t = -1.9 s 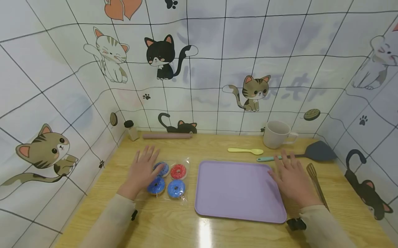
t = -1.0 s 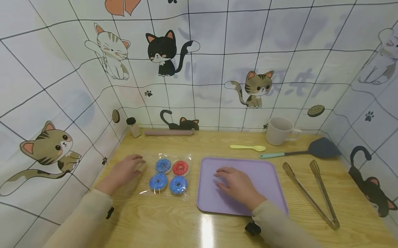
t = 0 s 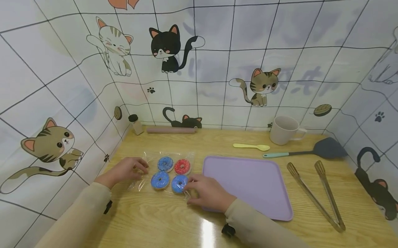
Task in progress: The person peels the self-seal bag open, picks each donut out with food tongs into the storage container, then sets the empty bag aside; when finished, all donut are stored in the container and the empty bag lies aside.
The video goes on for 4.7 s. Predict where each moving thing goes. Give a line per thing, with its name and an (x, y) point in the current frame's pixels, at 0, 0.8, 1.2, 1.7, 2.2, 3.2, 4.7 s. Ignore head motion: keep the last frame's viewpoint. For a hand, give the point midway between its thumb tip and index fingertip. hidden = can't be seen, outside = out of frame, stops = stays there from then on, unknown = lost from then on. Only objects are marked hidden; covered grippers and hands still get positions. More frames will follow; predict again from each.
right hand: (187, 198) (190, 196) (190, 195) (196, 192) (197, 192) (188, 183) (198, 184)

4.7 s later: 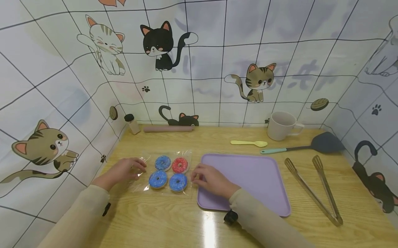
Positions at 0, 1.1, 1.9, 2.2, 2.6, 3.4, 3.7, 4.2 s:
right hand: (194, 182) (200, 185) (194, 174) (191, 175) (194, 174) (201, 176) (202, 177) (201, 174)

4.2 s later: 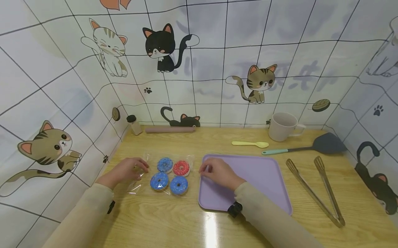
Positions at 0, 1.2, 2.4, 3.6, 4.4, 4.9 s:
left hand: (147, 176) (147, 176) (147, 176) (162, 167) (167, 168) (166, 168)
right hand: (202, 174) (197, 167) (207, 169) (198, 181) stops

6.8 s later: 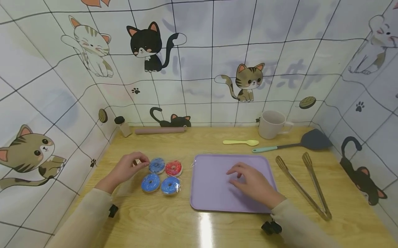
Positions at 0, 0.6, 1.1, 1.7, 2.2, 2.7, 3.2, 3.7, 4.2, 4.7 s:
metal food tongs: (307, 187) (307, 187) (307, 187) (307, 187) (306, 185) (306, 183) (295, 173) (267, 169) (241, 171) (218, 172)
right hand: (231, 179) (273, 175) (303, 177) (314, 179) (312, 182) (312, 182) (301, 175) (274, 173) (249, 173) (227, 174)

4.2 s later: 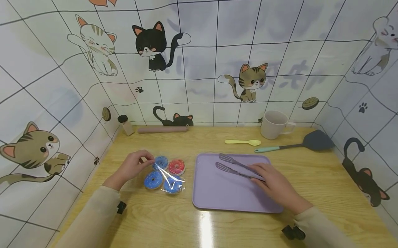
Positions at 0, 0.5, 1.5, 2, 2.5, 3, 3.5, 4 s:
metal food tongs: (244, 170) (221, 171) (204, 169) (202, 168) (204, 169) (217, 171) (235, 173) (260, 169)
red frosted donut: (177, 167) (177, 167) (177, 167) (176, 165) (180, 166) (192, 168) (207, 167) (231, 162)
right hand: (252, 173) (230, 173) (210, 169) (209, 169) (213, 170) (227, 172) (245, 175) (270, 172)

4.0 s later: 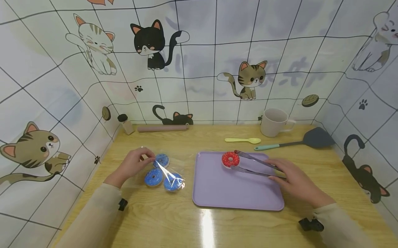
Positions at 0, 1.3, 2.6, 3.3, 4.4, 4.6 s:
metal food tongs: (259, 167) (281, 172) (249, 170) (222, 168) (205, 175) (203, 176)
red frosted donut: (231, 160) (250, 163) stops
right hand: (269, 170) (290, 175) (257, 174) (232, 170) (212, 174) (210, 175)

